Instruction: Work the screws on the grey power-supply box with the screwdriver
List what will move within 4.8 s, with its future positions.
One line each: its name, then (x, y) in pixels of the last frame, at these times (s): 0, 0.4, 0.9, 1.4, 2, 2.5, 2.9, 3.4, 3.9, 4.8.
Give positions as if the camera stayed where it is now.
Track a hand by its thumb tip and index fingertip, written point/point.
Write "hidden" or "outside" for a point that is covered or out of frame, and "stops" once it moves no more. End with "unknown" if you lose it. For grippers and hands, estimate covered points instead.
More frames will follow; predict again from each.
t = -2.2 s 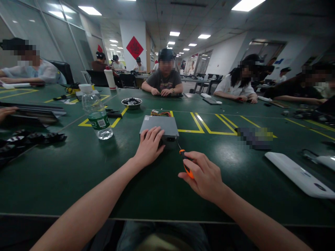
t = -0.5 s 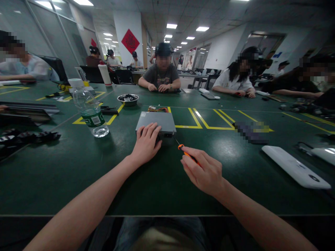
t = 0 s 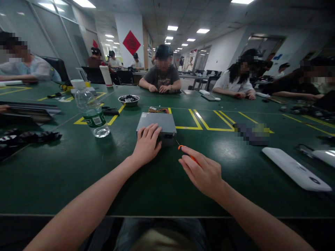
orange and black screwdriver: (185, 153) (185, 153) (183, 154) (182, 155) (176, 154) (177, 153) (177, 152) (177, 152) (170, 158) (174, 164)
left hand: (160, 141)/(162, 129) (163, 147)/(170, 139) (166, 150)/(174, 139) (166, 150)/(173, 138) (163, 151)/(168, 147) (164, 151)/(165, 145) (164, 151)/(165, 145) unknown
right hand: (184, 161)/(181, 159) (185, 159)/(183, 157) (183, 160)/(181, 157) (182, 162)/(180, 161) (177, 163)/(175, 162) (178, 161)/(175, 160) (177, 161)/(174, 158) (177, 159)/(174, 157) (168, 174)/(161, 168) (169, 164)/(171, 159)

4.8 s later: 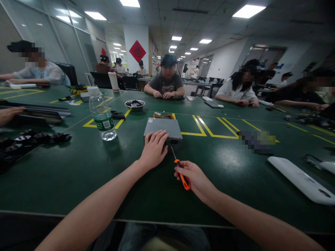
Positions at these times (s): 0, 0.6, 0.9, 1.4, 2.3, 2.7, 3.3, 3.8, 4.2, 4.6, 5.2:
left hand: (166, 146)/(170, 135) (167, 147)/(170, 136) (170, 148)/(174, 145) (169, 147)/(172, 147) (165, 146)/(170, 135) stops
right hand: (176, 169)/(177, 165) (177, 155)/(175, 162) (175, 152)/(175, 159) (170, 165)/(170, 172) (171, 162)/(174, 167) (172, 161)/(170, 166) (172, 162)/(173, 166) (172, 162)/(171, 166) (173, 159)/(168, 166) (172, 162)/(173, 167) (172, 162)/(172, 167)

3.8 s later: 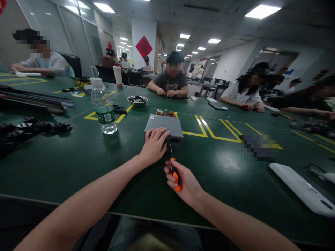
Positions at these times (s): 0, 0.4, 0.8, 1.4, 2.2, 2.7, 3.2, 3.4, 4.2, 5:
orange and black screwdriver: (175, 169) (173, 169) (175, 169) (175, 169) (174, 169) (174, 168) (173, 168) (174, 169) (177, 171) (186, 170)
left hand: (165, 143)/(171, 133) (164, 144)/(171, 133) (165, 143)/(170, 133) (165, 143)/(171, 133) (165, 143)/(171, 133) (167, 139)/(169, 134) (166, 139)/(169, 134) (166, 139)/(169, 134) (167, 139)/(169, 134) (167, 148)/(175, 143)
right hand: (171, 160)/(169, 164) (172, 157)/(167, 164) (171, 160)/(172, 165) (171, 160)/(170, 165) (173, 159)/(170, 164) (171, 158)/(168, 163) (172, 157)/(167, 161) (171, 158)/(170, 164) (176, 161)/(171, 167) (185, 160)/(180, 165)

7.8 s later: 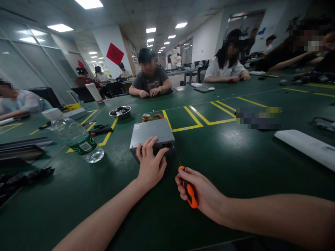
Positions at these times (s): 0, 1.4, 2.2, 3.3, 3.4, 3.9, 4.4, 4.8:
orange and black screwdriver: (186, 181) (185, 179) (188, 179) (189, 178) (189, 178) (191, 178) (191, 176) (192, 175)
right hand: (177, 170)/(180, 176) (183, 168)/(177, 175) (181, 168)/(182, 174) (182, 166)/(182, 174) (184, 165)/(182, 173) (184, 166)/(184, 174) (185, 164)/(182, 173) (187, 163)/(182, 173)

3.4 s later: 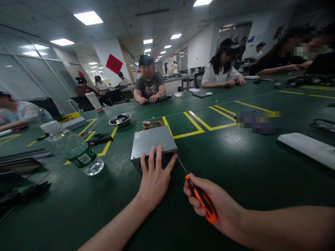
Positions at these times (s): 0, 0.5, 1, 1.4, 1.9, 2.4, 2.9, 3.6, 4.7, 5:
orange and black screwdriver: (196, 190) (197, 191) (197, 189) (199, 188) (192, 196) (184, 195) (183, 193) (182, 192) (177, 191) (178, 183)
left hand: (167, 171)/(176, 155) (169, 171)/(176, 156) (169, 171)/(176, 156) (168, 171)/(176, 156) (164, 172)/(173, 160) (160, 165)/(160, 148) stops
right hand: (189, 176)/(187, 186) (189, 177)/(190, 187) (190, 175)/(188, 186) (192, 174)/(188, 185) (186, 180)/(182, 197) (179, 179)/(175, 195) (179, 178)/(174, 192) (179, 181)/(177, 188) (179, 210)/(168, 199) (181, 208)/(174, 209)

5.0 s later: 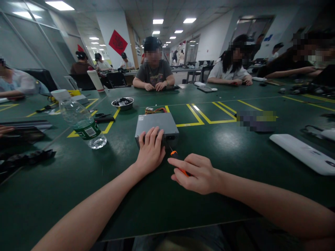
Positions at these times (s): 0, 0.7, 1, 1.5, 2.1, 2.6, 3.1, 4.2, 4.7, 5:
orange and black screwdriver: (177, 160) (172, 166) (171, 168) (170, 168) (172, 166) (178, 162) (179, 160) (176, 166) (176, 166) (179, 161)
right hand: (177, 179)/(171, 180) (176, 197)/(168, 188) (176, 197)/(166, 190) (174, 197)/(167, 189) (175, 193)/(169, 185) (186, 174)/(173, 167) (185, 169)/(179, 160) (177, 170)/(173, 159) (180, 172)/(174, 161) (179, 170)/(176, 158)

